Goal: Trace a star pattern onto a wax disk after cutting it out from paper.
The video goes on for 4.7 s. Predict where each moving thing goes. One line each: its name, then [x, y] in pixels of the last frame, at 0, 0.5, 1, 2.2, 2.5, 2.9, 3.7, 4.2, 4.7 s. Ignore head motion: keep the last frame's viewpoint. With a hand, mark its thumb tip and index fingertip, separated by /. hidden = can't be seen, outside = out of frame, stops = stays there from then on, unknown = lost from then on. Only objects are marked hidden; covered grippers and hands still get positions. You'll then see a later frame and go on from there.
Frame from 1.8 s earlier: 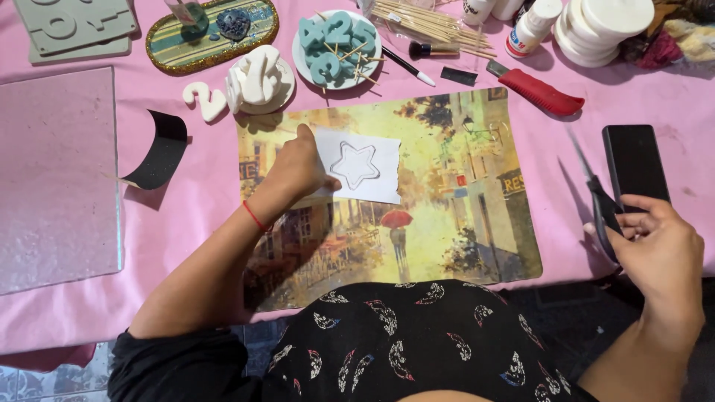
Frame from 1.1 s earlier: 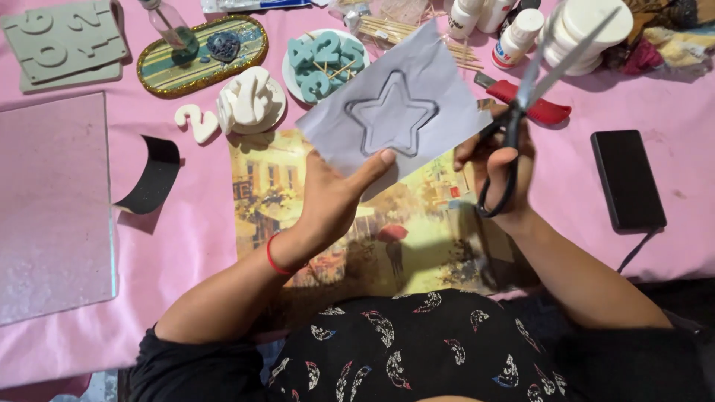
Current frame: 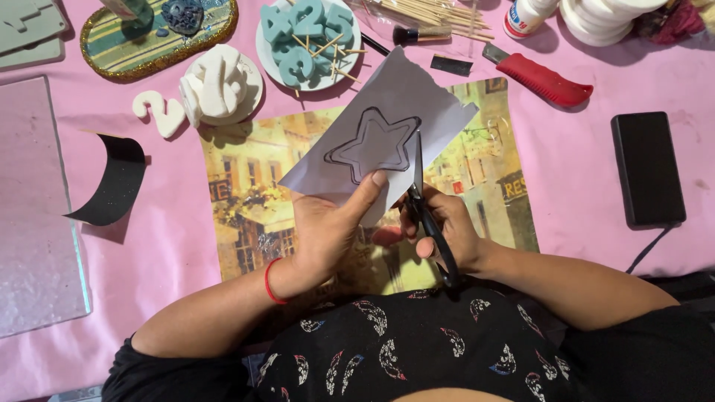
white paper with a star outline: [377, 144] [372, 143] [375, 143] [372, 141] [378, 133] [369, 149] [382, 172] [385, 174] [387, 175]
black-handled scissors: [418, 199] [417, 197] [419, 197] [420, 198] [418, 194] [412, 198] [402, 137] stops
left hand: [389, 181]/[355, 153] [392, 179]/[360, 153] [394, 180]/[363, 156] [388, 179]/[361, 151] [346, 144]/[335, 124] [330, 174]/[332, 137] [368, 168]/[362, 162] [372, 169]/[365, 166] [372, 170]/[366, 168]
right hand: [425, 254]/[399, 206] [412, 249]/[403, 208] [402, 243]/[402, 209] [402, 234]/[404, 214] [404, 235]/[405, 218] [405, 244]/[401, 220] [413, 242]/[428, 246] [408, 236]/[431, 248] [405, 240]/[435, 254]

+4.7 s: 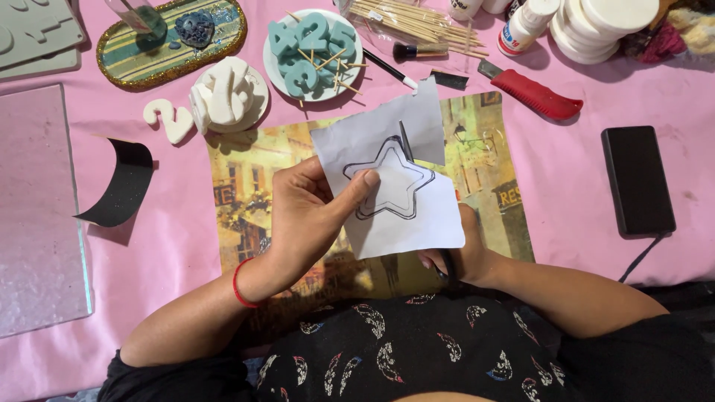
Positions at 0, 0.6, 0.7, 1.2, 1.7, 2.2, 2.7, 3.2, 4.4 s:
white paper with a star outline: [390, 178] [389, 178] [388, 179] [388, 178] [380, 176] [360, 179] [399, 125] [365, 126] [361, 133]
black-handled scissors: [407, 144] [407, 144] [408, 145] [412, 146] [419, 175] [415, 203] [444, 179] [428, 187] [424, 185]
left hand: [376, 173]/[369, 171] [375, 173]/[368, 170] [374, 174]/[367, 169] [368, 173]/[360, 165] [367, 166]/[356, 163] [349, 164]/[336, 161] [286, 143]/[381, 128] [346, 142]/[328, 130] [346, 143]/[327, 143]
right hand: [407, 243]/[436, 257] [403, 238]/[438, 254] [404, 238]/[438, 254] [409, 231]/[428, 240] [407, 231]/[413, 228] [406, 221]/[412, 232] [422, 201]/[430, 218] [413, 211]/[413, 215] [411, 208]/[411, 211]

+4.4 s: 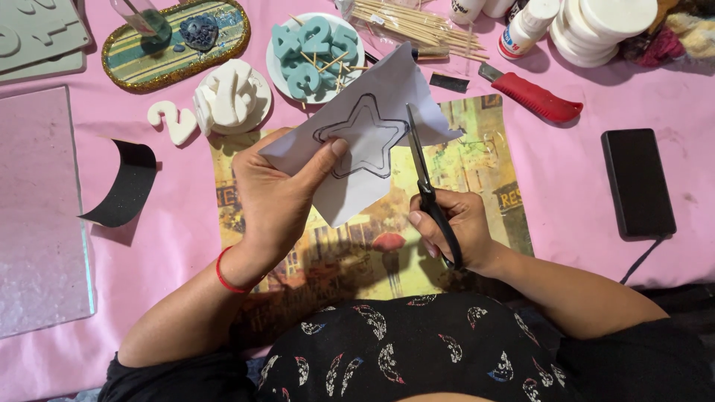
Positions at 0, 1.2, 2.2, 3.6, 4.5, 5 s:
white paper with a star outline: [362, 135] [319, 146] [322, 156] [346, 167] [353, 164] [378, 154]
black-handled scissors: [425, 188] [405, 209] [403, 210] [412, 207] [413, 204] [420, 196]
left hand: [347, 145]/[328, 145] [294, 138]/[287, 120] [297, 147]/[293, 130] [325, 160]/[315, 145] [331, 161]/[321, 151] [368, 160]/[349, 151]
right hand: [411, 210]/[411, 213] [407, 237]/[407, 241] [404, 243]/[404, 239] [416, 241]/[411, 243] [416, 237]/[407, 235] [411, 225]/[409, 229]

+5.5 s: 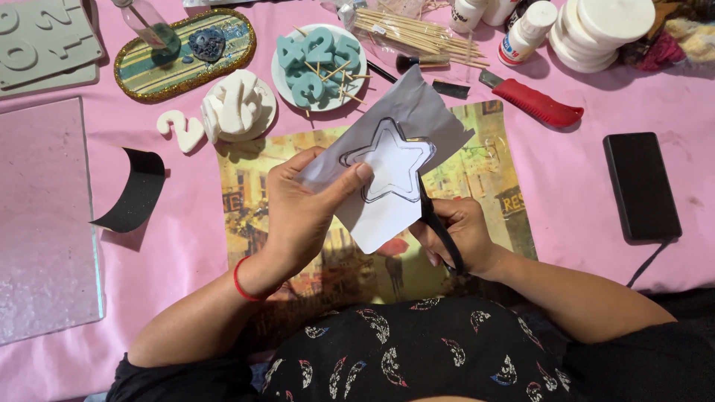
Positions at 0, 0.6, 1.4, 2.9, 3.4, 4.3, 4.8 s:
white paper with a star outline: [388, 160] [390, 164] [377, 172] [353, 126] [351, 126] [323, 113] [323, 117]
left hand: [382, 166]/[361, 164] [386, 170]/[362, 165] [366, 172]/[350, 166] [350, 145]/[338, 139] [359, 148]/[335, 126] [323, 134]/[311, 129] [312, 127]/[302, 124]
right hand: [406, 224]/[420, 239] [409, 227]/[426, 241] [413, 228]/[416, 230] [414, 216]/[414, 222] [415, 216]/[417, 225] [413, 222]/[418, 233] [409, 233]/[415, 243]

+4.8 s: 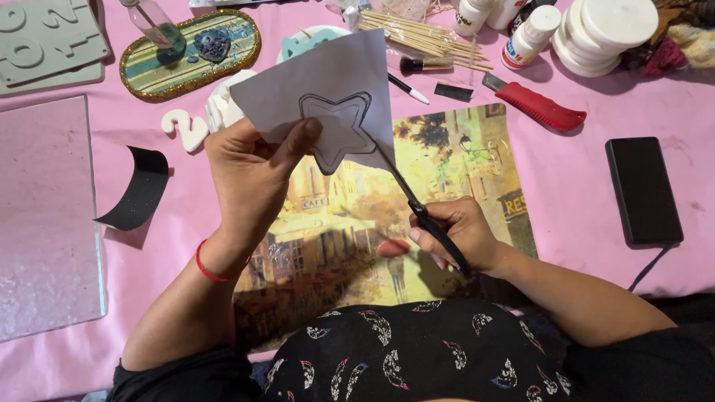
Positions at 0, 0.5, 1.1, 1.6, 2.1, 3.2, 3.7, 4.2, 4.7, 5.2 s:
white paper with a star outline: [330, 115] [336, 122] [345, 128] [346, 129] [351, 129] [377, 142] [379, 143] [384, 150] [385, 149] [380, 143]
black-handled scissors: [416, 205] [413, 206] [413, 205] [413, 203] [420, 199] [424, 196] stops
left hand: [318, 126]/[308, 123] [324, 130]/[312, 122] [335, 139]/[320, 127] [335, 135]/[323, 123] [350, 147]/[338, 135] [393, 161]/[376, 159] [394, 163]/[377, 159] [399, 170]/[381, 163] [394, 169]/[380, 156] [388, 164]/[373, 150]
right hand: [412, 232]/[418, 243] [414, 227]/[421, 238] [413, 227]/[417, 236] [415, 229]/[424, 239] [416, 231]/[421, 239] [417, 225]/[411, 222] [415, 220]/[410, 217] [416, 220]/[416, 221] stops

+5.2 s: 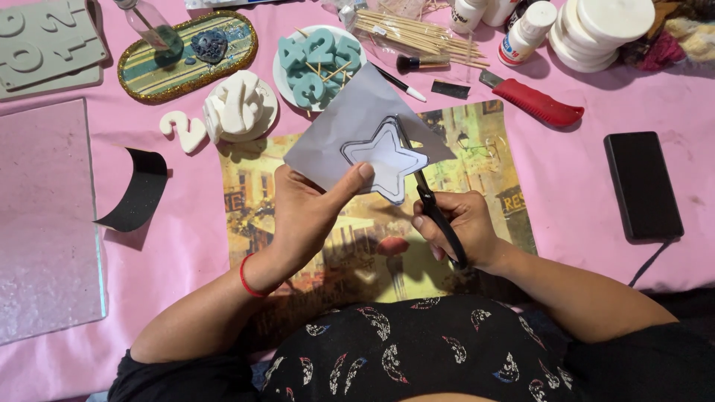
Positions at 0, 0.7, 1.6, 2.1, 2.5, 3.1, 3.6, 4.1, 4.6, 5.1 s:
white paper with a star outline: [374, 143] [361, 139] [346, 121] [346, 120] [346, 120] [347, 107] [347, 105] [348, 106] stops
left hand: [382, 164]/[368, 150] [356, 160]/[349, 152] [351, 156]/[319, 124] [349, 153]/[331, 141] [349, 151]/[331, 138] [332, 142]/[316, 132] [326, 144]/[310, 130] [330, 144]/[313, 127] [324, 143]/[306, 126] [323, 138]/[307, 121]
right hand: [418, 218]/[416, 222] [416, 216]/[417, 222] [415, 217]/[417, 224] [414, 218]/[417, 225] [415, 219]/[417, 225] [416, 223]/[415, 225] [415, 223]/[416, 227] [415, 222]/[420, 232] stops

